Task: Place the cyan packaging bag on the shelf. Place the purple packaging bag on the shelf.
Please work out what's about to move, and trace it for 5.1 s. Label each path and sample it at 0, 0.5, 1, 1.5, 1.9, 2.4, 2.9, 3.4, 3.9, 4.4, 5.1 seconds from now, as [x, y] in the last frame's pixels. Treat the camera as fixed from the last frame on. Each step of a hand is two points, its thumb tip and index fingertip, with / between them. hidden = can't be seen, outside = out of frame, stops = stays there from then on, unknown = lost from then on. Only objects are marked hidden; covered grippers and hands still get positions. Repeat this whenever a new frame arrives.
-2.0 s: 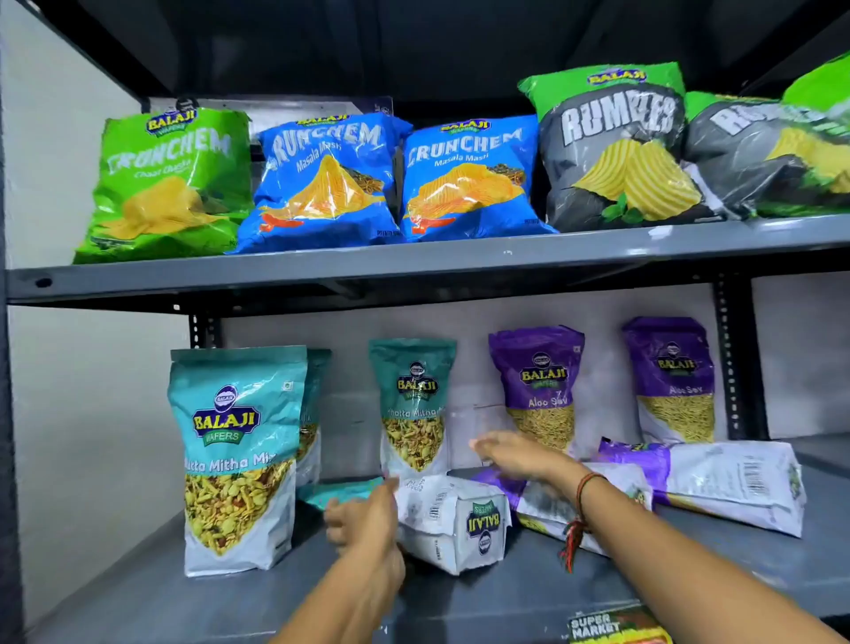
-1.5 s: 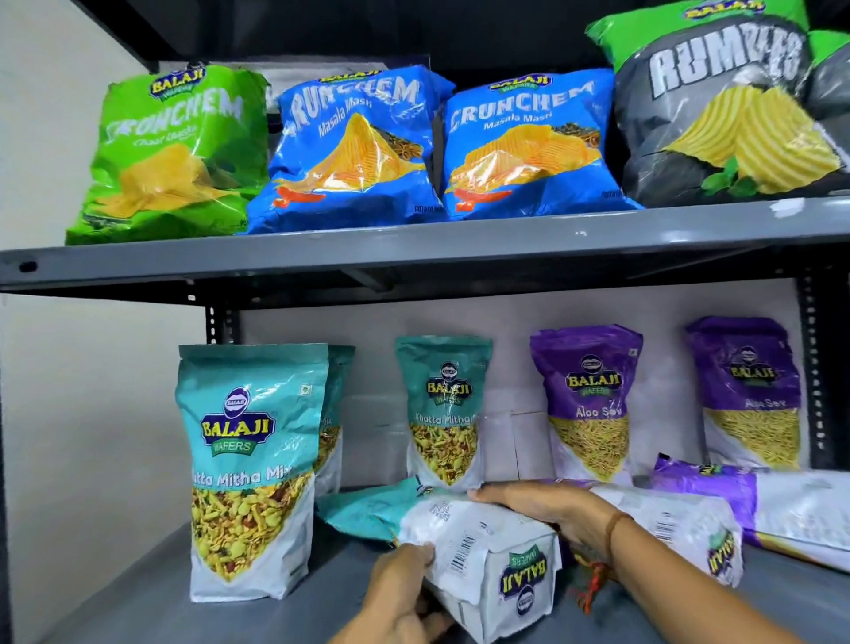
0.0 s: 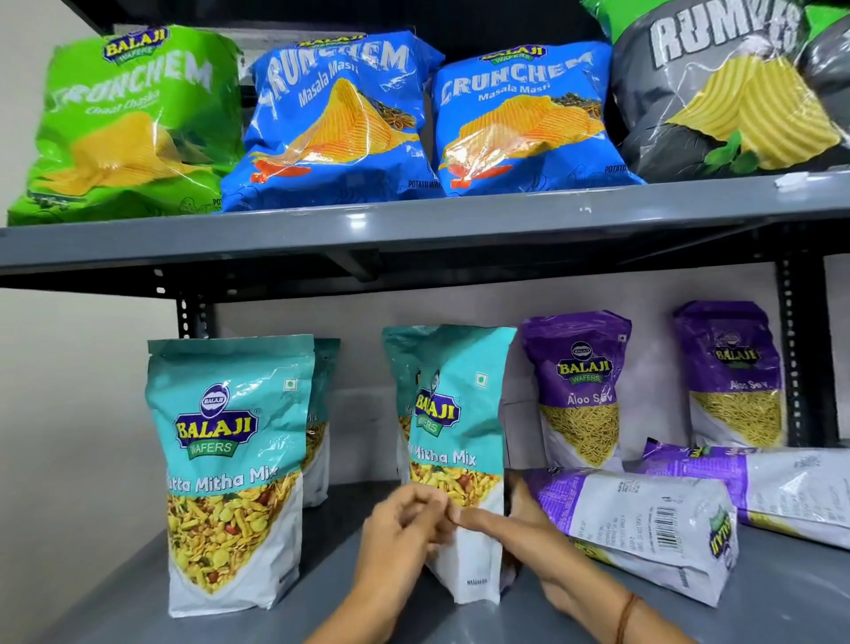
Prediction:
cyan Balaji Khatta Mitha Mix bag: [458, 462] [452, 452] [440, 454] [430, 450] stops
purple Balaji Aloo Sev bag: [627, 524] [627, 524] [627, 524] [627, 524] [645, 497] [659, 416] [649, 439] [667, 445] [636, 436] [638, 440] [631, 439]
purple Balaji Aloo Sev bag: [757, 487] [757, 487] [757, 487] [757, 487] [757, 487] [757, 487] [757, 487] [757, 487] [757, 487] [757, 487] [745, 500]
left hand: [444, 498]/[453, 506] [454, 541]/[423, 489] [447, 530]/[384, 479] [638, 556]/[616, 560] [655, 542]/[637, 513] [611, 466]/[619, 435] [592, 468]/[612, 464] [623, 509]/[624, 480] [654, 517]/[612, 466] [692, 514]/[590, 457] outside
right hand: [450, 523]/[473, 477] [477, 508]/[479, 475] [481, 504]/[501, 450] [653, 476]/[645, 481] [651, 476]/[651, 482] [679, 462]/[689, 424] [673, 554]/[675, 487] [651, 511]/[683, 458] [700, 502]/[691, 479] [707, 491]/[691, 471] outside/[827, 478]

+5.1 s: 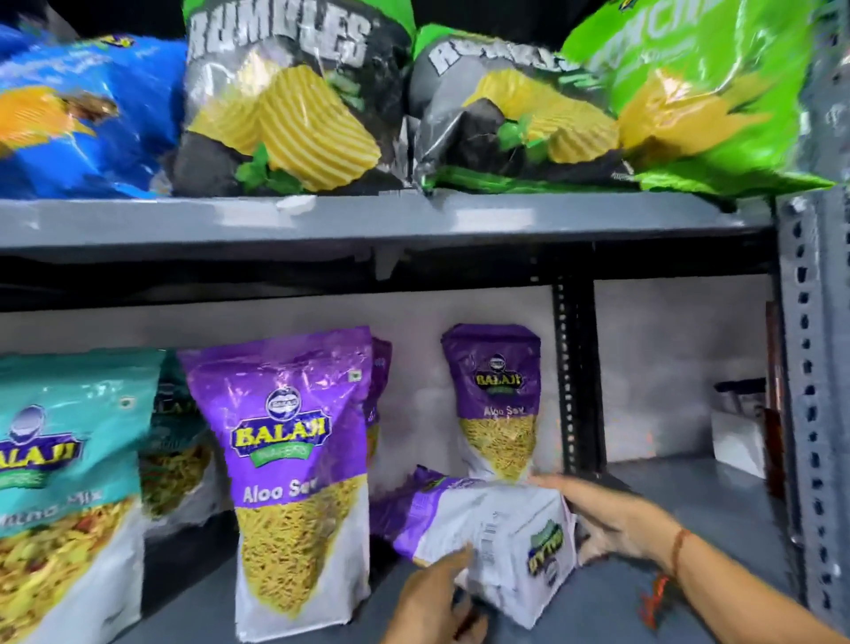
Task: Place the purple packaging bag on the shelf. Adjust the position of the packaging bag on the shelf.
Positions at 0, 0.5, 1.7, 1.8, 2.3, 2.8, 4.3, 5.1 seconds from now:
purple Balaji Aloo Sev bag: [478, 531] [504, 428] [545, 458] [544, 459] [519, 451] [515, 450] [548, 452] [548, 452]
left hand: [476, 563]/[483, 572] [481, 494]/[487, 462] [519, 505]/[554, 533] [536, 523]/[548, 529] [549, 540]/[489, 480] [535, 563]/[482, 494] [275, 634]/[277, 541] [38, 494]/outside
right hand: [518, 486]/[515, 511] [577, 471]/[551, 422] [542, 542]/[564, 456] [540, 539]/[569, 471] [574, 507]/[568, 498] [561, 565]/[544, 490] [301, 627]/[333, 528] [185, 493]/[253, 393]

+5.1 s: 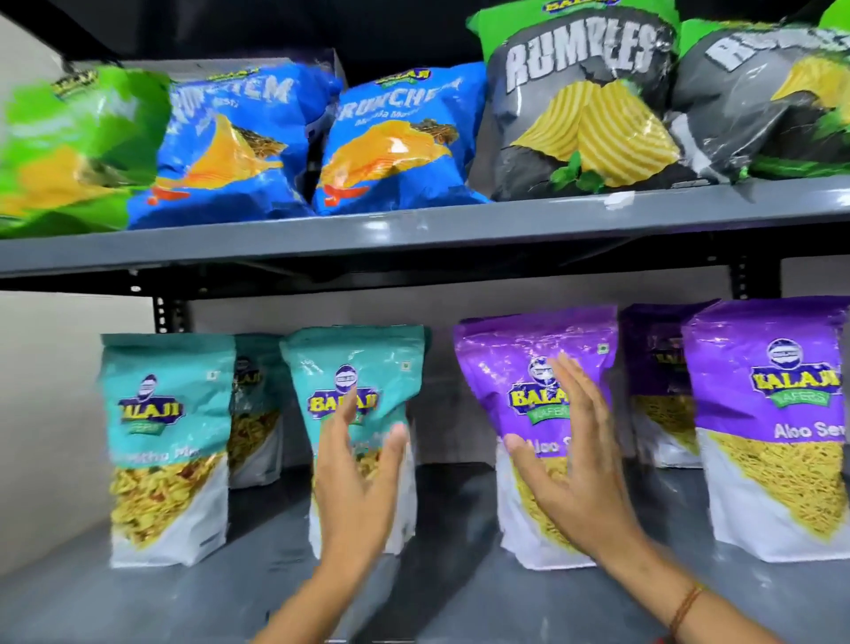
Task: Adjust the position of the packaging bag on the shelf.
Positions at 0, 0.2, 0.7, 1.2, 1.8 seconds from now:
cyan Balaji Khatta Mitha Mix bag: [169, 450] [169, 450] [169, 450] [169, 450] [189, 444]
left hand: [401, 428]/[357, 390] [304, 451]/[247, 413] [323, 550]/[325, 505] [311, 546]/[302, 484] [114, 552]/[131, 489]
right hand: [511, 434]/[552, 360] [394, 483]/[434, 400] [356, 548]/[383, 488] [341, 530]/[416, 447] [174, 539]/[244, 470]

